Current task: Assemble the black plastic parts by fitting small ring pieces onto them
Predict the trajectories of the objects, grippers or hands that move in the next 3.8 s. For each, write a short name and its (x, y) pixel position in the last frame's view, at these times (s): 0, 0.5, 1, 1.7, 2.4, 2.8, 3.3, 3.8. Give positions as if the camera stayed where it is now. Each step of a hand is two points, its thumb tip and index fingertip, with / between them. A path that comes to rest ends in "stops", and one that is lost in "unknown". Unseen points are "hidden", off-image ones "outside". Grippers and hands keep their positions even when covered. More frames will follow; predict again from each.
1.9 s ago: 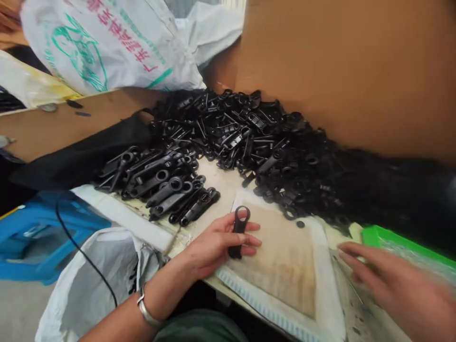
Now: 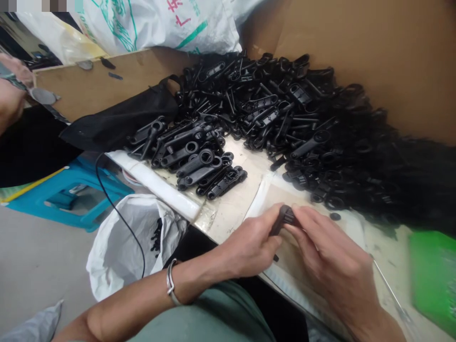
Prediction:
black plastic handle with loop: hidden hidden hidden (306, 146) (277, 228) (263, 217) (266, 216) (269, 219)
small black ring: hidden hidden hidden hidden hidden hidden (376, 211) (288, 206)
left hand: (283, 241)/(298, 216) (296, 234)/(292, 209) (276, 228)/(287, 211) (226, 171)/(232, 157) (300, 221)/(297, 218) (273, 213)/(276, 205) (279, 214)/(279, 202) (293, 231)/(296, 207)

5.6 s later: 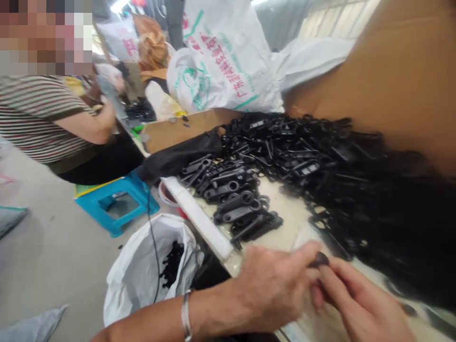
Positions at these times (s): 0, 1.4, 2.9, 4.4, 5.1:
black plastic handle with loop: hidden (331, 284) (310, 278) (312, 254) hidden
small black ring: hidden hidden (332, 264) (317, 252) hidden
left hand: (318, 277)/(328, 255) (357, 278)/(348, 267) (335, 297)/(338, 260) (311, 264)/(319, 250) (239, 181)/(244, 172)

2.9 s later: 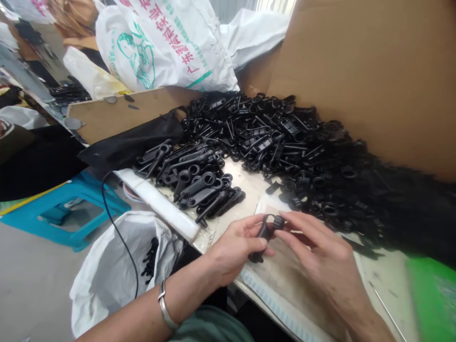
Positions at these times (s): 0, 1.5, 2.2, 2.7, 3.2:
black plastic handle with loop: (262, 237) (262, 218) hidden hidden hidden
small black ring: (279, 222) (266, 215) hidden hidden hidden
black plastic handle with loop: hidden hidden hidden (285, 232) (264, 231)
left hand: (279, 247)/(283, 217) (259, 225)/(268, 213) (198, 164)/(203, 154) (295, 240)/(300, 233) (274, 233)/(278, 215)
right hand: (285, 229)/(281, 219) (260, 214)/(258, 238) (281, 163)/(282, 168) (311, 216)/(302, 224) (306, 211)/(305, 213)

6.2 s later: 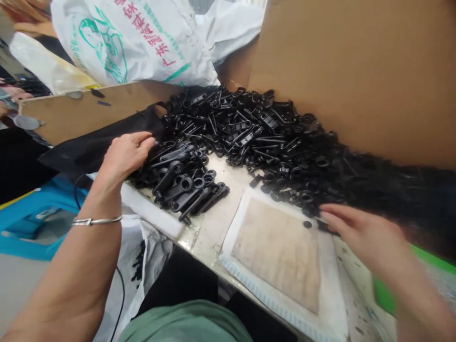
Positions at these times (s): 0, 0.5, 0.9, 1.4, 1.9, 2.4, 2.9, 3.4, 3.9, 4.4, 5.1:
small black toothed ring: hidden (299, 184) (280, 230) (262, 229) (255, 215) (259, 220) (263, 225) (258, 222) (260, 223) (260, 223) (269, 238)
black plastic handle with loop: hidden hidden hidden hidden hidden hidden hidden hidden (288, 168) (276, 190) (246, 222)
left hand: (154, 138)/(151, 137) (173, 156)/(172, 141) (281, 225)/(287, 230) (264, 226)/(268, 220) (256, 219)/(263, 211) (250, 222)/(258, 223) (255, 229)/(261, 229) (248, 227)/(259, 223) (259, 205)/(254, 192) (268, 199)/(262, 177) (252, 232)/(254, 209)
right hand: (324, 211)/(319, 210) (297, 188)/(293, 178) (290, 235)/(276, 213) (368, 231)/(360, 226) (346, 232)/(340, 229) (329, 187)/(323, 186) (279, 155)/(276, 154) (256, 136)/(256, 132) (289, 161)/(295, 161) (277, 184)/(279, 179) (272, 231)/(264, 231)

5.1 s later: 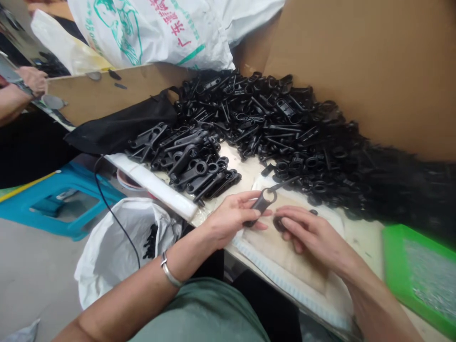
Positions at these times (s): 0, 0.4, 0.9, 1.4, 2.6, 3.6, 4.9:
small black toothed ring: (280, 223) (285, 223) (280, 206) (286, 206) hidden hidden hidden
black plastic handle with loop: (259, 206) (259, 211) (266, 215) (273, 213) hidden hidden hidden
black plastic handle with loop: (286, 182) (286, 182) (286, 182) (286, 182) (286, 182) (268, 218) (256, 219)
left hand: (266, 215)/(267, 194) (266, 221)/(269, 198) (277, 231)/(286, 203) (282, 220)/(293, 199) (205, 147)/(213, 143) (288, 210)/(286, 215) (269, 227)/(269, 209)
right hand: (285, 216)/(275, 217) (288, 226)/(279, 219) (279, 209)/(277, 200) (285, 216)/(282, 202) unknown

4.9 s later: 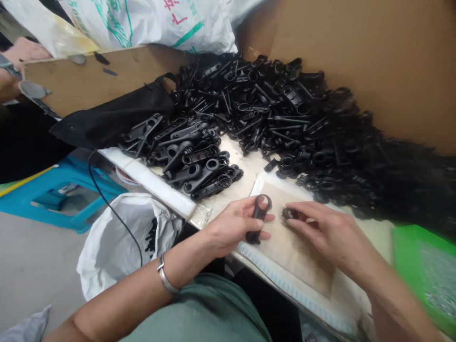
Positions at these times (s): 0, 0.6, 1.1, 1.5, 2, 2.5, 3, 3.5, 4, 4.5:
black plastic handle with loop: (258, 219) (262, 220) (277, 227) (259, 207) (217, 175) (219, 180) (220, 187) (222, 194) stops
small black ring: (289, 214) (269, 207) (286, 227) (263, 205) hidden hidden hidden hidden hidden hidden
black plastic handle with loop: hidden hidden hidden hidden hidden (265, 154) (264, 144) (285, 201) (278, 209) (276, 208)
small black ring: hidden hidden hidden hidden hidden hidden hidden (357, 210) (291, 202) (288, 199)
left hand: (272, 229)/(272, 208) (273, 232)/(283, 213) (280, 231)/(296, 221) (261, 213)/(266, 200) (234, 193)/(243, 181) (239, 192)/(240, 188) (232, 196)/(244, 189) (284, 208)/(291, 200) (288, 222)/(298, 200) (285, 221)/(299, 197)
right hand: (289, 218)/(282, 210) (275, 213)/(268, 205) (288, 226)/(277, 221) (265, 206)/(263, 227) (291, 171)/(282, 168) (270, 155)/(261, 148) (268, 158)/(260, 154) (342, 211)/(332, 201) (301, 205)/(289, 192) (290, 206)/(283, 191)

